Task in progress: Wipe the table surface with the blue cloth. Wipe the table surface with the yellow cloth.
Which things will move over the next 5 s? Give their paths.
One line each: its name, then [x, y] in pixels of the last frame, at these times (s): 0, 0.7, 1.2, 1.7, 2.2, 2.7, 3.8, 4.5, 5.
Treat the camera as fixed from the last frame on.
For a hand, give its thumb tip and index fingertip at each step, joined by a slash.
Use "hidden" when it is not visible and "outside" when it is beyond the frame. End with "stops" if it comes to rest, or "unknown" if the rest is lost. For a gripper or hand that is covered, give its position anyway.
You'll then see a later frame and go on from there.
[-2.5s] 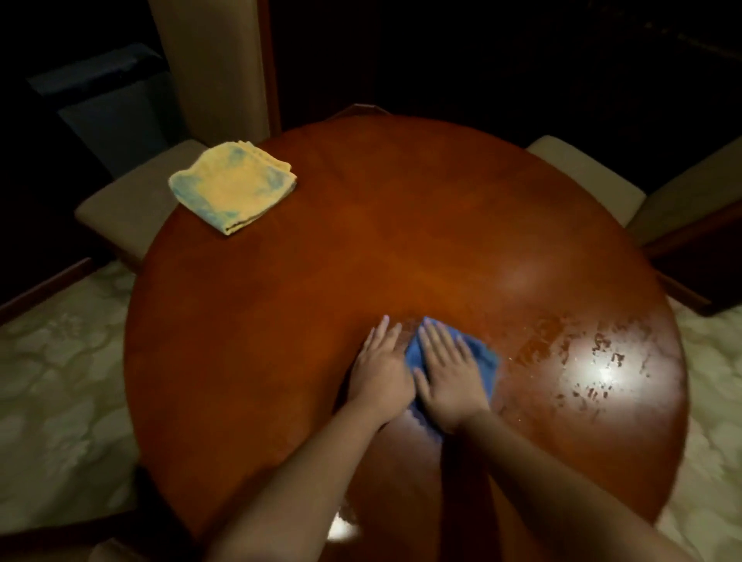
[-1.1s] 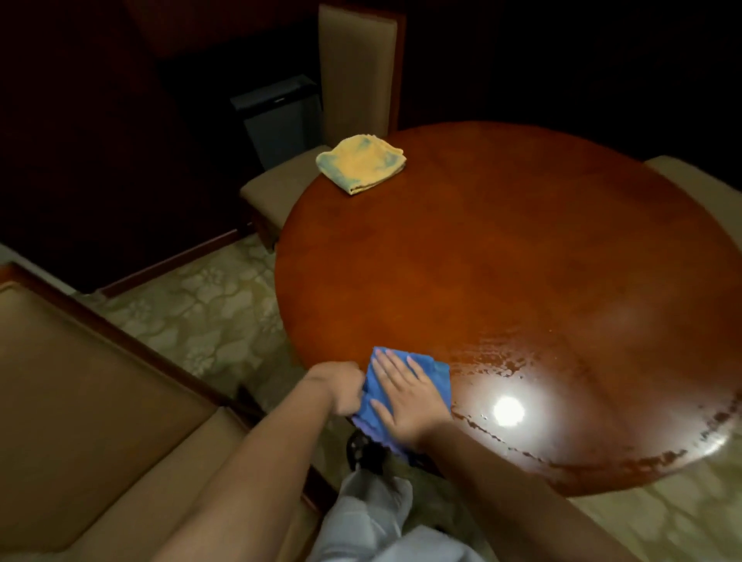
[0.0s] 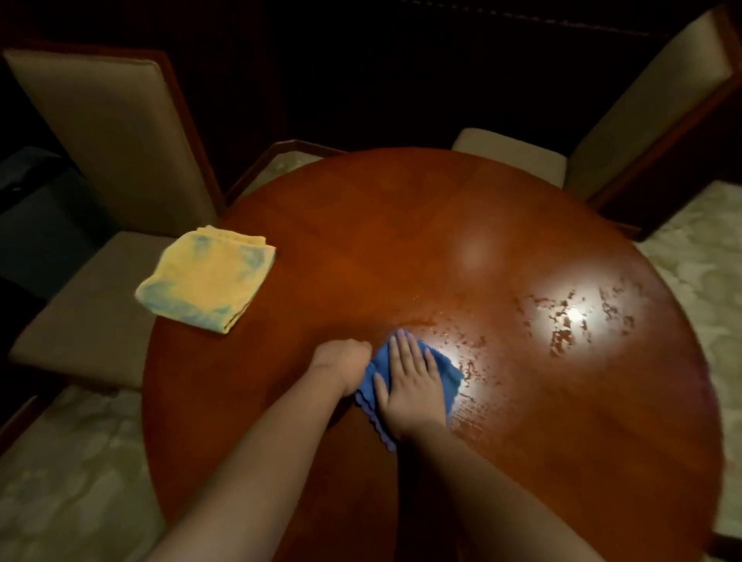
blue cloth: [407, 387] [569, 365] [563, 464] [488, 394] [379, 281] [278, 215] [256, 221] stops
yellow cloth with blue-green patches: [209, 278] [209, 278] [209, 278] [209, 278] [209, 278] [209, 278] [204, 281] [177, 273] [176, 316]
left hand: [361, 351]/[357, 352] [527, 348]/[518, 345] [518, 416]/[503, 409] [450, 343]/[447, 341] [347, 249]/[340, 254] [248, 208]/[234, 208] [218, 222]/[213, 229] [172, 264]/[182, 250] [134, 314]/[148, 312]
right hand: [375, 370]/[394, 334] [545, 351]/[544, 313] [541, 432]/[572, 403] [464, 358]/[501, 350] [353, 256]/[386, 241] [250, 199]/[276, 184] [249, 252]/[287, 252] [200, 277]/[232, 260] [205, 360]/[201, 342]

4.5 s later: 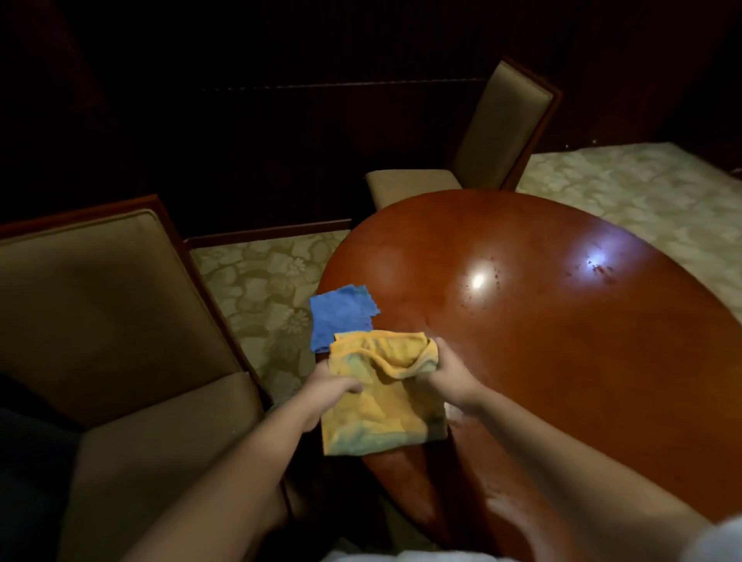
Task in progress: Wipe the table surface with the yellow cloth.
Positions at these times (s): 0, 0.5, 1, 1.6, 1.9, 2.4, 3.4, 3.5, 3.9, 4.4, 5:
yellow cloth with blue-green patches: [384, 392] [433, 423] [428, 434] [411, 418] [411, 415] [397, 402] [362, 359] [362, 362] [384, 421] [378, 411] [365, 357]
left hand: [366, 389]/[357, 371] [371, 459]/[397, 442] [400, 463]/[399, 444] [354, 412]/[378, 398] [410, 426]/[390, 427] [369, 401]/[370, 382] [348, 379]/[342, 343] [349, 380]/[342, 347] [375, 451]/[362, 409] [370, 442]/[356, 397] [350, 370]/[340, 343]
right hand: [405, 382]/[415, 352] [487, 442]/[476, 428] [484, 460]/[469, 447] [461, 415]/[453, 397] [440, 419]/[442, 400] [425, 402]/[418, 372] [377, 369]/[368, 334] [377, 372]/[370, 337] [399, 433]/[390, 393] [391, 423]/[379, 383] [372, 370]/[368, 336]

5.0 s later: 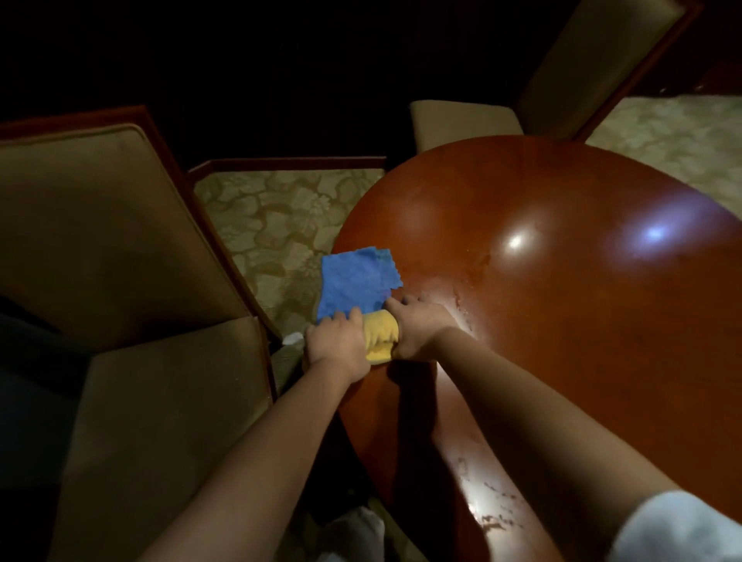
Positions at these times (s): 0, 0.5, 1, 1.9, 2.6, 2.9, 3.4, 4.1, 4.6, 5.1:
yellow cloth with blue-green patches: [379, 336] [434, 464] [399, 374] [438, 462] [420, 411] [414, 386] [455, 472] [464, 435] [468, 457] [491, 437]
left hand: [359, 349]/[352, 316] [415, 493]/[403, 436] [387, 392]/[375, 359] [427, 494]/[403, 444] [416, 429]/[392, 395] [410, 404]/[386, 370] [435, 508]/[424, 449] [434, 428]/[454, 396] [448, 441]/[472, 415] [466, 423]/[490, 400]
right hand: [385, 353]/[385, 311] [450, 485]/[437, 425] [415, 386]/[404, 347] [456, 478]/[442, 425] [435, 421]/[424, 380] [428, 397]/[419, 358] [474, 486]/[462, 435] [463, 454]/[488, 421] [464, 472]/[499, 450] [490, 460]/[527, 435]

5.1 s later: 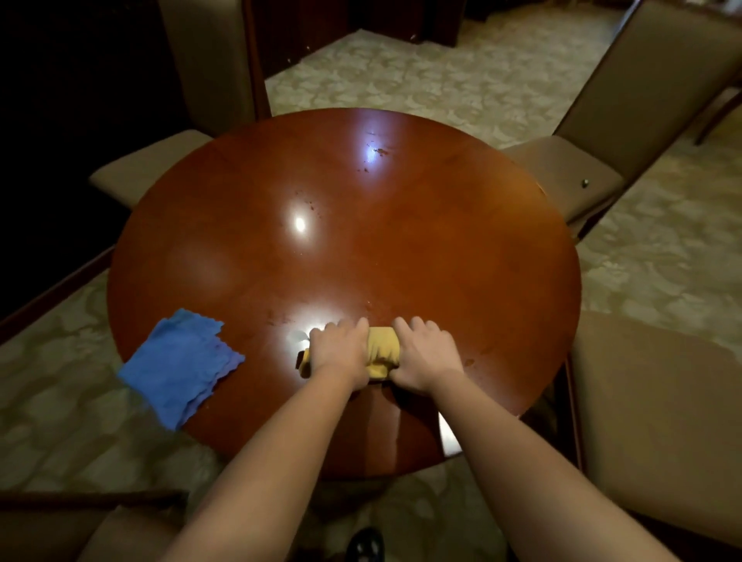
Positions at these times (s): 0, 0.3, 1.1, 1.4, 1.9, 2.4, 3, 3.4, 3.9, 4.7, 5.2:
yellow cloth with blue-green patches: [381, 352] [413, 421] [432, 341] [423, 423] [460, 411] [468, 339] [471, 393] [486, 326] [483, 389] [521, 342] [543, 272]
left hand: [360, 362]/[359, 331] [390, 438]/[388, 395] [418, 353]/[412, 325] [402, 442]/[398, 400] [442, 419]/[435, 385] [453, 349]/[449, 321] [451, 400]/[449, 370] [469, 329]/[470, 306] [458, 396]/[466, 363] [502, 337]/[504, 313] [526, 272]/[528, 252]
right hand: [393, 365]/[397, 327] [427, 438]/[425, 391] [441, 356]/[448, 321] [437, 440]/[436, 390] [472, 427]/[476, 387] [474, 353]/[484, 319] [482, 409]/[486, 369] [491, 337]/[500, 307] [490, 407]/[504, 364] [518, 370]/[537, 339] [549, 288]/[556, 265]

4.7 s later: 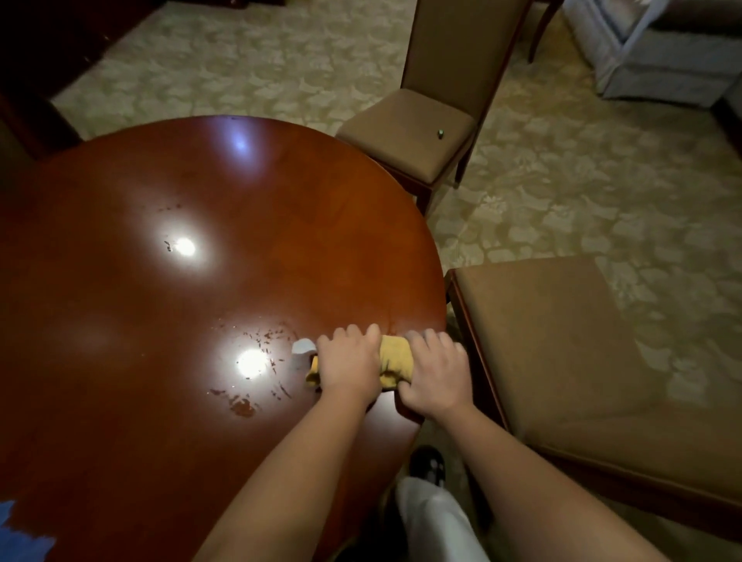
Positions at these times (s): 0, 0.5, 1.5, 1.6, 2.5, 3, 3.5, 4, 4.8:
yellow cloth with blue-green patches: [394, 362] [402, 269] [405, 331] [403, 308] [396, 274] [394, 348] [389, 258] [389, 239] [395, 396]
left hand: [374, 364]/[368, 337] [385, 275]/[380, 254] [391, 336]/[384, 312] [392, 314]/[384, 291] [382, 287]/[375, 262] [379, 357]/[375, 333] [380, 264]/[373, 244] [374, 250]/[369, 227] [377, 405]/[372, 372]
right hand: [399, 394]/[410, 350] [412, 285]/[413, 256] [415, 343]/[419, 308] [414, 323]/[418, 293] [403, 286]/[408, 254] [402, 362]/[410, 323] [402, 276]/[406, 250] [397, 248]/[398, 218] [404, 413]/[409, 364]

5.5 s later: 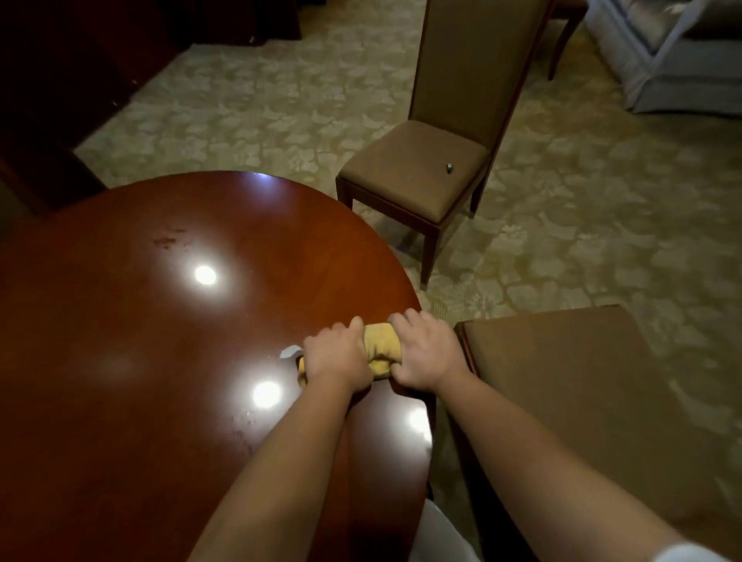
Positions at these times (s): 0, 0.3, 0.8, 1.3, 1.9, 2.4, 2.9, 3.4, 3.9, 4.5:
yellow cloth with blue-green patches: [380, 350] [366, 290] [370, 303] [374, 324] [291, 214] [307, 225] [351, 273] [315, 229] [357, 257] [388, 329]
left hand: [367, 358]/[356, 335] [357, 297]/[343, 279] [362, 318]/[344, 296] [366, 336]/[346, 316] [288, 223]/[267, 214] [302, 238]/[282, 223] [340, 288]/[324, 271] [311, 238]/[289, 227] [345, 272]/[332, 252] [371, 344]/[358, 319]
right hand: [386, 362]/[389, 322] [375, 297]/[371, 264] [382, 309]/[373, 276] [383, 331]/[372, 297] [301, 216]/[289, 197] [319, 228]/[307, 207] [364, 278]/[351, 252] [326, 231]/[312, 212] [368, 262]/[357, 238] [397, 339]/[389, 304]

